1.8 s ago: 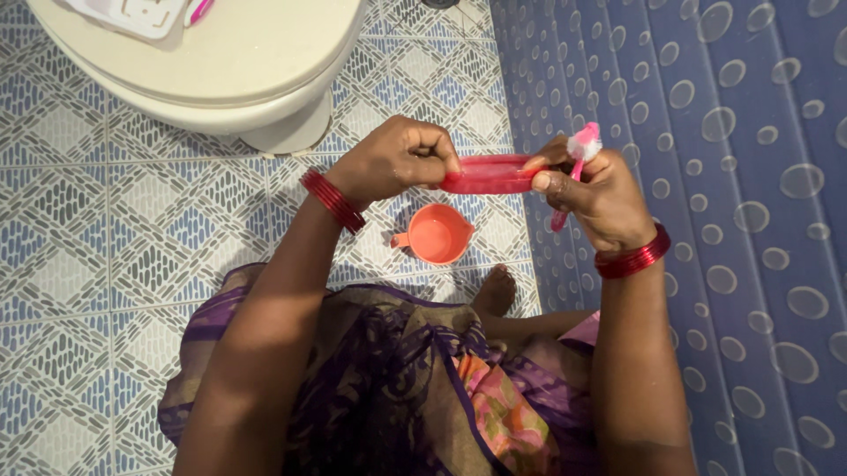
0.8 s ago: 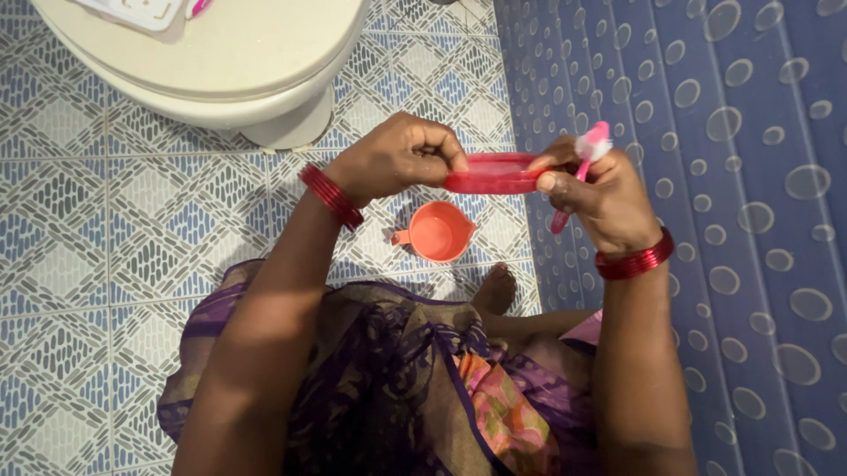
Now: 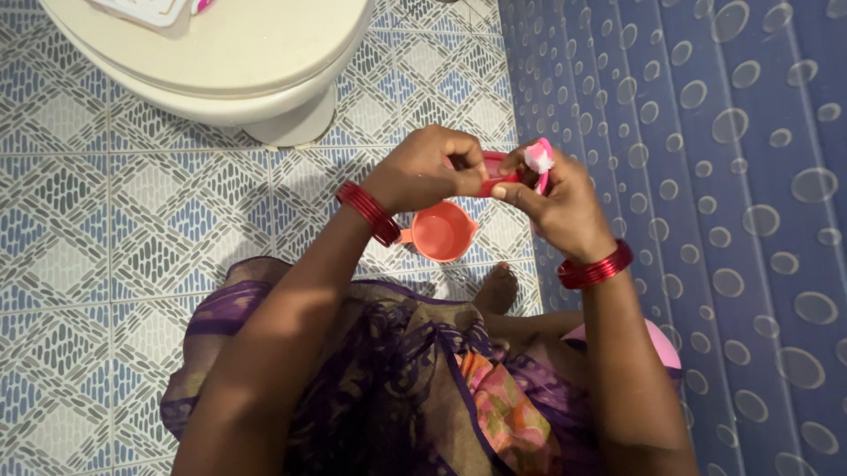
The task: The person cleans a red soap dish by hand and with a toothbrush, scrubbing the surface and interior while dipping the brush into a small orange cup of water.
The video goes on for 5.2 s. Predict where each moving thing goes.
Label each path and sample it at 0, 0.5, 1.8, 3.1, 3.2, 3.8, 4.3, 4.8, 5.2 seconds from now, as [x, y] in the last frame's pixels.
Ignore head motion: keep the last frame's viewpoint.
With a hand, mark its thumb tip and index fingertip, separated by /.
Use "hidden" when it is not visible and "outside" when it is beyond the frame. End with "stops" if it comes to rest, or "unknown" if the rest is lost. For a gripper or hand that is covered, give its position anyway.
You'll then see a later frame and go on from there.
red soap dish: [492, 173] [505, 174] [483, 175] [492, 170] [477, 165] [482, 168] [478, 144] [489, 124] [500, 130]
pink toothbrush: [541, 172] [575, 177] [498, 192] [530, 205] [529, 199] [533, 198] [547, 196] hidden [463, 186]
left hand: [482, 187]/[476, 179] [455, 174]/[462, 173] [470, 189]/[464, 184] [464, 161]/[469, 165] [469, 164]/[469, 164] [463, 176]/[459, 167] [437, 106]/[447, 108] [462, 128]/[462, 103] [483, 152]/[479, 114]
right hand: [497, 191]/[504, 174] [564, 166]/[569, 157] [485, 199]/[488, 193] [540, 169]/[526, 155] [534, 165]/[519, 145] [519, 180]/[517, 184] [525, 181]/[520, 181] [512, 178]/[493, 153] [513, 172]/[509, 151]

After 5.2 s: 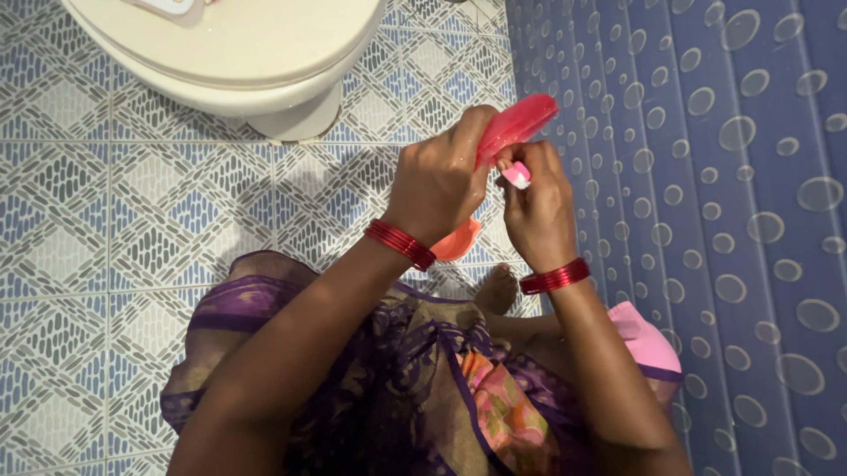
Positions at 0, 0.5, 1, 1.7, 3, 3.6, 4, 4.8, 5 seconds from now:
red soap dish: [511, 128] [504, 127] [421, 127] [390, 162] [476, 106] [458, 134] stops
pink toothbrush: [515, 176] [522, 175] [503, 162] [533, 173] [533, 173] [533, 173] [533, 173] hidden hidden
left hand: [493, 149]/[491, 111] [472, 146]/[478, 105] [406, 129]/[402, 110] [376, 157]/[367, 147] [465, 105]/[459, 95] [457, 93]/[463, 68] [460, 97]/[470, 68] [467, 102]/[485, 65] [459, 93]/[481, 59]
right hand: [521, 170]/[518, 149] [501, 170]/[494, 157] [503, 174]/[511, 162] [448, 187]/[440, 184] [497, 84]/[498, 69] [471, 84]/[474, 80] [479, 93]/[480, 80] [493, 97]/[495, 85] [504, 102]/[495, 81]

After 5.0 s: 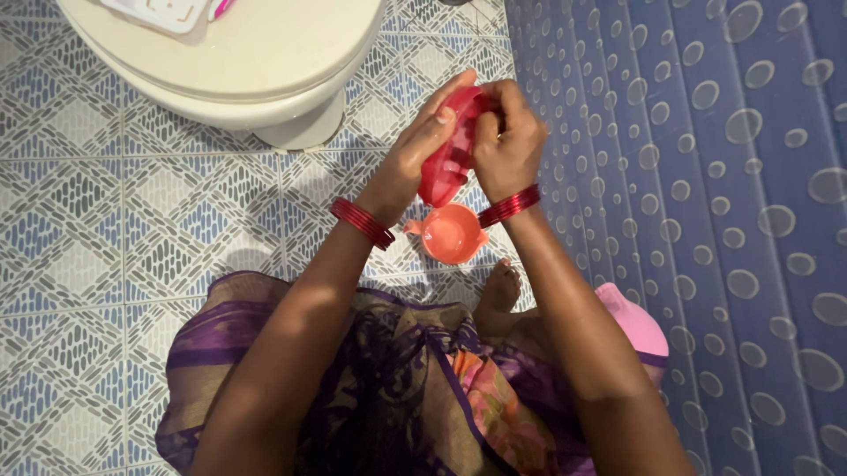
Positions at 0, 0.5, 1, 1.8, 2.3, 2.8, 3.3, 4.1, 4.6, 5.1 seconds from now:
red soap dish: [453, 145] [442, 132] [444, 122] [445, 125] [452, 141] [461, 137] [459, 142] [462, 143] stops
left hand: [443, 109]/[467, 71] [402, 88]/[454, 63] [424, 97]/[445, 56] [425, 96]/[453, 62] [435, 102]/[470, 83] [474, 146]/[481, 90] [463, 183]/[484, 97] [475, 151]/[483, 92] [460, 130]/[485, 98] [459, 134]/[483, 96]
right hand: [494, 113]/[483, 92] [469, 131]/[464, 110] [455, 130]/[455, 118] [473, 135]/[458, 119] [477, 126]/[473, 117] [497, 109]/[502, 102] [484, 112]/[495, 107] [486, 111]/[500, 118] [493, 115]/[504, 123] [497, 121]/[501, 119]

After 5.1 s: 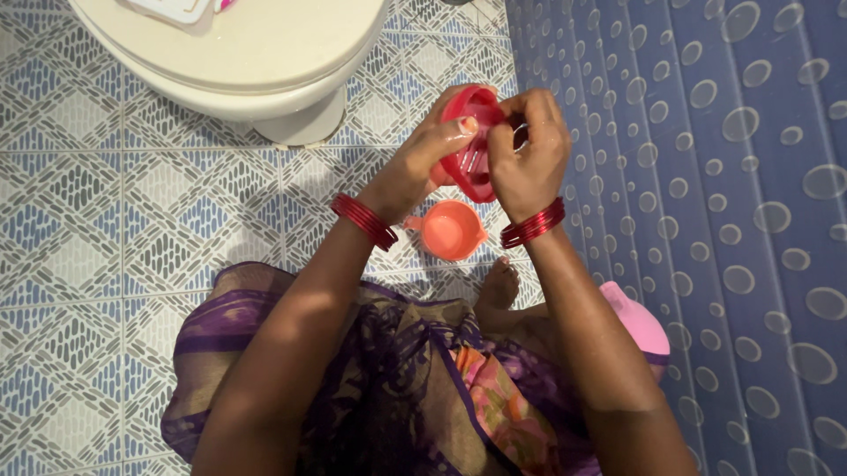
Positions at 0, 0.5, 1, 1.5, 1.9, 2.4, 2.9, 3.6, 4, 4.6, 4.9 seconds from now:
red soap dish: [472, 143] [472, 144] [470, 144] [470, 153] [473, 141] [473, 140] [467, 143] [474, 137] [472, 140] [481, 113] [482, 119]
left hand: [467, 128]/[490, 91] [465, 126]/[490, 94] [462, 121]/[487, 94] [462, 149]/[479, 119] [446, 141]/[461, 117] [447, 140]/[461, 113] [456, 136]/[467, 108] [455, 135]/[469, 101] [459, 134]/[471, 100] [446, 129]/[469, 84] [445, 134]/[470, 93]
right hand: [504, 117]/[507, 114] [502, 114]/[505, 114] [500, 113]/[501, 112] [496, 119]/[496, 110] [502, 113]/[498, 104] [507, 111]/[501, 98] [496, 121]/[493, 110] [508, 112]/[506, 103] stops

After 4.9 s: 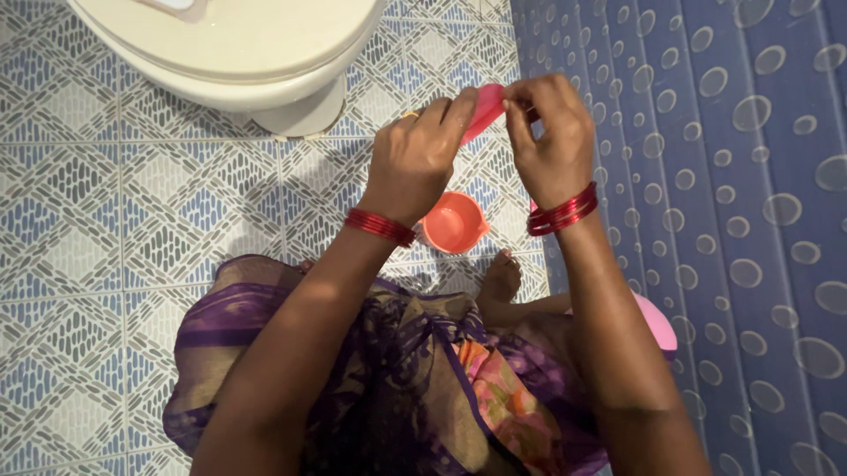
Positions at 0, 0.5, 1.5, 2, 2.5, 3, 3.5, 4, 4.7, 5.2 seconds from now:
red soap dish: [480, 112] [447, 145] [388, 146] [426, 128] [413, 95] [440, 89] [452, 84] [454, 80] [440, 100] [457, 110]
left hand: [443, 127]/[468, 86] [421, 148]/[432, 115] [366, 132]/[368, 140] [383, 83]/[401, 99] [401, 71]/[418, 62] [438, 82]/[443, 51] [456, 96]/[455, 54] [452, 96]/[452, 50] [425, 76]/[443, 54] [443, 88]/[467, 76]
right hand: [500, 106]/[503, 94] [467, 202]/[471, 212] [398, 129]/[382, 129] [457, 155]/[455, 141] [451, 151]/[416, 133] [458, 146]/[435, 116] [444, 145]/[436, 126] [440, 141]/[434, 121] [480, 117]/[473, 106] [484, 100]/[478, 93]

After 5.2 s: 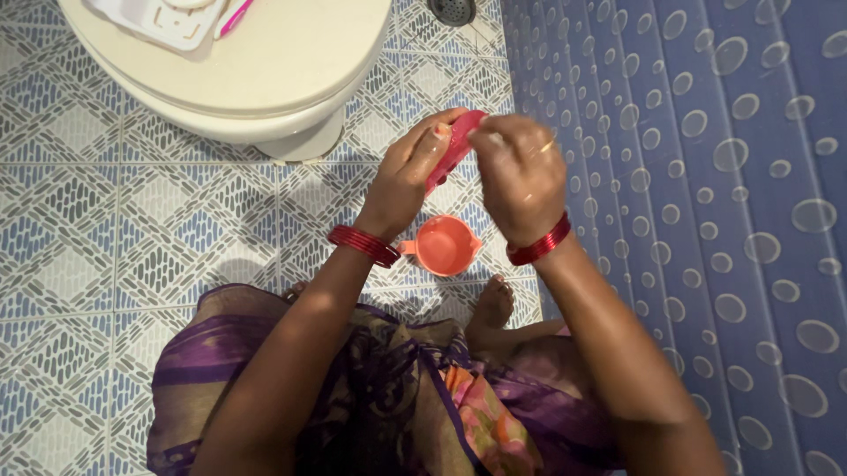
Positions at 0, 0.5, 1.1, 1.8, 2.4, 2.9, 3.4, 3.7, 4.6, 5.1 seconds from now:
red soap dish: [453, 147] [451, 157] [443, 165] [446, 177] [451, 184] [454, 163] [454, 156] [462, 136] [458, 145] [455, 176]
left hand: [439, 126]/[464, 112] [443, 131]/[463, 117] [422, 120]/[462, 123] [443, 133]/[476, 127] [455, 142]/[480, 137] [445, 134]/[460, 119] [445, 136]/[457, 110] [457, 147]/[466, 112] [447, 135]/[454, 111] [434, 133]/[442, 122]
right hand: [480, 138]/[474, 133] [488, 125]/[494, 121] [473, 138]/[474, 130] [475, 143]/[475, 131] [486, 133]/[485, 125] [488, 127]/[488, 120] [499, 123]/[498, 119] [503, 126]/[502, 124] [489, 143]/[492, 128] [497, 141]/[493, 124]

